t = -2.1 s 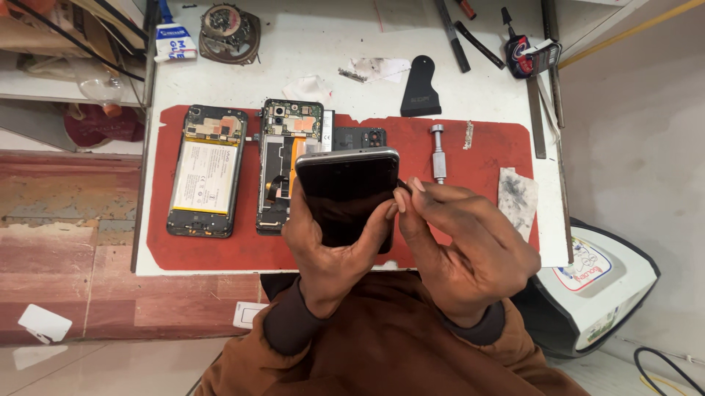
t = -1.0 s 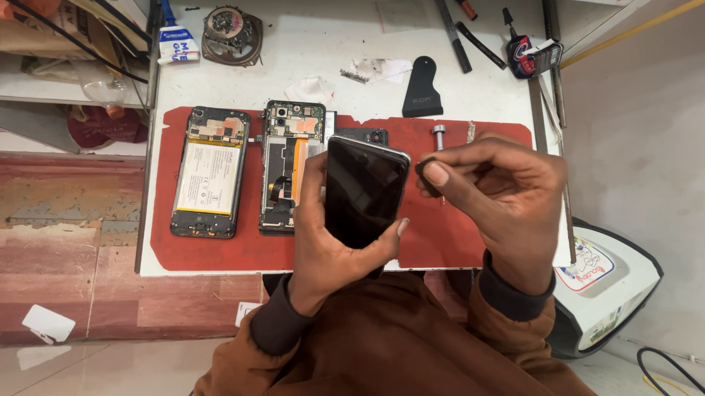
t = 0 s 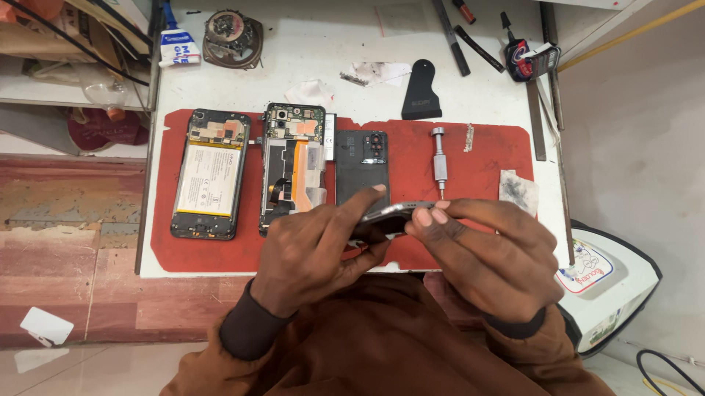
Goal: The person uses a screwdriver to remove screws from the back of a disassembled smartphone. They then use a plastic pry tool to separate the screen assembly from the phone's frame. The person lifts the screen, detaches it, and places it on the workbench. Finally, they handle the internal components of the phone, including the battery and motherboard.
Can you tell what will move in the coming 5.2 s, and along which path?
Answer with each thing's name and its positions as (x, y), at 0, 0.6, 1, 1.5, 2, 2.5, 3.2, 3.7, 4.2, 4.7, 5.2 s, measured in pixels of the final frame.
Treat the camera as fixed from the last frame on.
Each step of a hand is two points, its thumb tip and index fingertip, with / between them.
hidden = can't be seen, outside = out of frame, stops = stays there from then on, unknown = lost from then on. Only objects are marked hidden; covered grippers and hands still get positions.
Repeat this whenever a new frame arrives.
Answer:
black smartphone with exposed Mi battery: (386, 223) (394, 241) (328, 209) (373, 230) (375, 231) (391, 231) (383, 209) (399, 178) (408, 193) (412, 187) (412, 187)
silver phone frame: (388, 218) (398, 238) (328, 209) (373, 230) (375, 231) (391, 231) (383, 209) (399, 178) (401, 193) (407, 187) (408, 187)
small thin dark pry tool: (457, 195) (487, 185) (484, 189) hidden hidden hidden (483, 190) stops
left hand: (386, 239)/(374, 186) (408, 281)/(366, 190) (274, 204)/(347, 147) (335, 205)/(402, 200) (332, 206)/(396, 199) (342, 221)/(408, 210) (336, 199)/(364, 165) (428, 229)/(370, 143) (394, 191)/(369, 114) (386, 214)/(382, 176) (384, 224)/(381, 177)
right hand: (413, 220)/(422, 217) (505, 177)/(501, 175) (473, 188)/(482, 171) (414, 210)/(422, 160) (419, 209)/(413, 194) (424, 225)/(411, 202) (396, 246)/(396, 192) (407, 208)/(424, 171) (422, 203)/(411, 165) stops

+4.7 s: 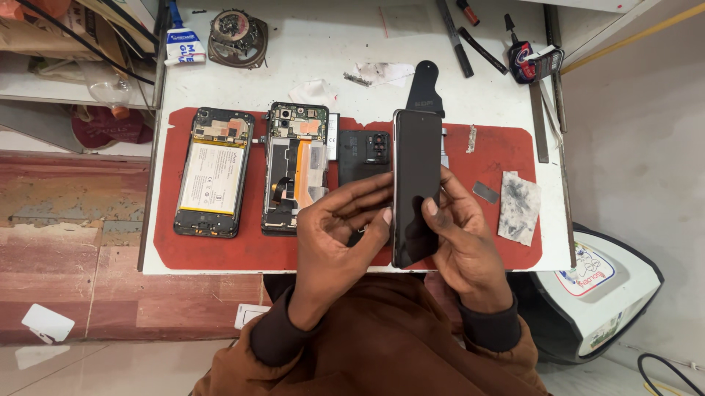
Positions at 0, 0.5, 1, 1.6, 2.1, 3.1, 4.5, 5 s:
black smartphone with exposed Mi battery: (416, 187) (417, 187) (405, 198) (405, 190) (396, 194) (371, 164) (266, 165) (236, 161)
silver phone frame: (412, 187) (413, 187) (405, 198) (408, 187) (423, 191) (404, 155) (380, 167) (403, 170)
left hand: (390, 214)/(387, 176) (389, 224)/(387, 177) (377, 224)/(372, 114) (359, 176)/(364, 136) (430, 247)/(361, 133) (402, 196)/(334, 99) (246, 180)/(237, 104) (199, 181)/(228, 103)
right hand: (430, 203)/(420, 170) (430, 204)/(420, 169) (416, 221)/(411, 174) (410, 211)/(418, 168) (434, 207)/(427, 185) (403, 164)/(404, 146) (413, 167)/(403, 152) (440, 169)/(429, 153)

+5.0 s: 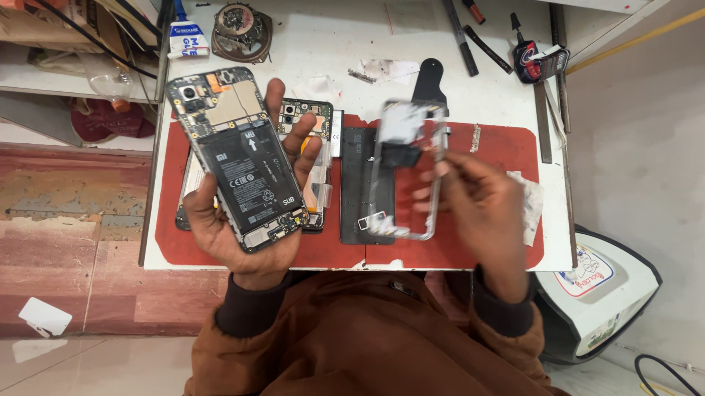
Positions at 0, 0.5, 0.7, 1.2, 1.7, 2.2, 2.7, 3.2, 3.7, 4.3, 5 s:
black smartphone with exposed Mi battery: (239, 160) (265, 170) (271, 175) stops
silver phone frame: (405, 171) (369, 182) (372, 182) (369, 180) (365, 180) (361, 181) (361, 181) (361, 181) (361, 181) (361, 181) (367, 185)
dark phone back cover: (367, 186) (367, 186) (367, 186) (367, 186) (367, 186) (367, 186) (367, 186) (367, 186) (367, 186) (367, 186) (357, 199)
left hand: (202, 178)/(232, 100) (231, 180)/(262, 110) (236, 180)/(270, 115) (239, 179)/(265, 114) (240, 182)/(267, 114) (240, 181)/(259, 115) (242, 178)/(272, 116) (240, 178)/(266, 115) (245, 180)/(279, 114) (242, 180)/(267, 117) (249, 179)/(268, 119)
right hand: (442, 170)/(432, 154) (398, 175)/(395, 163) (402, 174)/(396, 164) (398, 174)/(394, 162) (393, 174)/(394, 162) (365, 199)/(355, 187) (369, 208)/(348, 198) (410, 237)/(409, 222) (395, 290)/(389, 280) (411, 268)/(403, 259) (409, 207)/(391, 182)

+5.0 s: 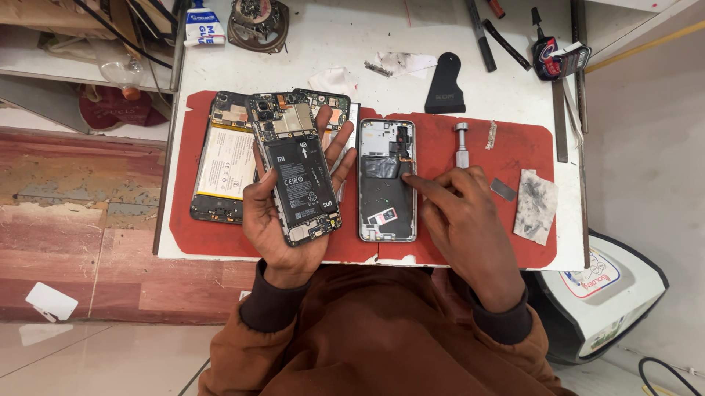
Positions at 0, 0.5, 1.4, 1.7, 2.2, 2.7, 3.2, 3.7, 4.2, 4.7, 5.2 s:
black smartphone with exposed Mi battery: (294, 168) (299, 168) (302, 175) (293, 164) (299, 170) (308, 168) (372, 188) (405, 188) (405, 179) (405, 183) (423, 187)
silver phone frame: (388, 180) (401, 190) (386, 198) (380, 192) (380, 193) (378, 194) hidden hidden hidden hidden (408, 157)
dark phone back cover: (388, 195) (403, 203) (377, 222) (362, 218) (357, 224) (349, 227) hidden hidden hidden hidden hidden
left hand: (271, 171)/(290, 109) (277, 171)/(280, 107) (280, 177)/(281, 118) (267, 165)/(270, 103) (266, 166)/(312, 106) (275, 166)/(304, 101) (334, 192)/(352, 111) (386, 187)/(369, 111) (394, 169)/(368, 106) (391, 160)/(372, 108) (346, 163)/(303, 85)
right hand: (428, 204)/(410, 178) (427, 196)/(429, 173) (408, 181)/(406, 165) (398, 175)/(390, 159) (391, 182)/(381, 172) (395, 178)/(393, 165) (395, 236)/(389, 191) (403, 246)/(404, 199) (390, 244)/(398, 193) (394, 247)/(399, 194) (418, 249)/(416, 199)

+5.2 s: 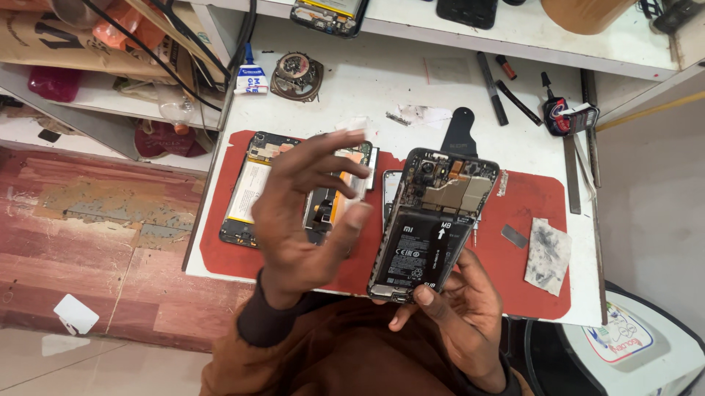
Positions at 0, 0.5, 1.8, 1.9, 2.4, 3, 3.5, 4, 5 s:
black smartphone with exposed Mi battery: (432, 228) (432, 225) (406, 233) (397, 256) (410, 288) (404, 253) (401, 252) (403, 266) (403, 266)
left hand: (362, 201)/(330, 138) (388, 230)/(386, 214) (357, 175)/(445, 168) (345, 196)/(453, 190) (374, 265)/(401, 267) (402, 220)/(410, 226) (415, 245)/(423, 233) (426, 260)/(432, 246) (430, 254)/(423, 251)
right hand: (425, 285)/(425, 239) (432, 284)/(428, 239) (448, 274)/(410, 239) (448, 280)/(406, 258) (443, 295)/(415, 306) (450, 268)/(445, 257) (431, 276)/(430, 274) (432, 291)/(435, 289) (433, 281)/(437, 282)

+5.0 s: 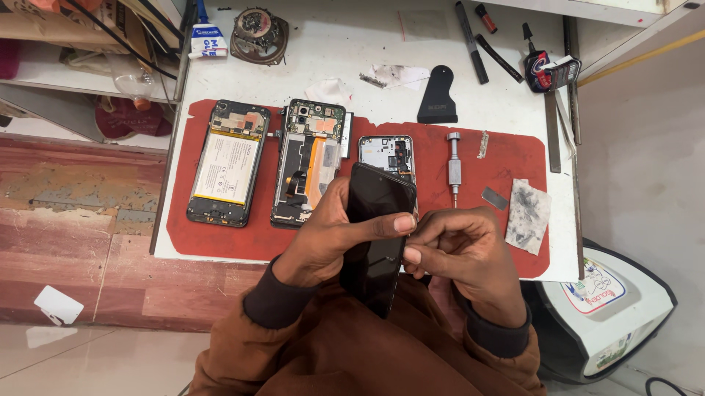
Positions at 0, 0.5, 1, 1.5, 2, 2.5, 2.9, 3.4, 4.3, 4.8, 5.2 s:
black smartphone with exposed Mi battery: (377, 239) (375, 235) (375, 227) (353, 210) (349, 174) (354, 168) (357, 170) (358, 168) (361, 170) (358, 182) (364, 183)
left hand: (404, 224)/(397, 221) (402, 222)/(396, 217) (400, 210)/(399, 197) (298, 152)/(347, 171) (294, 95)/(413, 78) (296, 93)/(410, 75) (305, 94)/(408, 92) (309, 83)/(426, 83) (300, 94)/(415, 100) (284, 110)/(414, 98) (290, 116)/(425, 101)
right hand: (410, 251)/(415, 252) (409, 247)/(413, 248) (408, 240)/(416, 241) (421, 284)/(402, 219) (381, 261)/(401, 219) (385, 251)/(407, 212) (386, 252)/(409, 211) (384, 256)/(407, 219) (391, 259)/(409, 219) (417, 238)/(403, 222) (407, 249)/(396, 232)

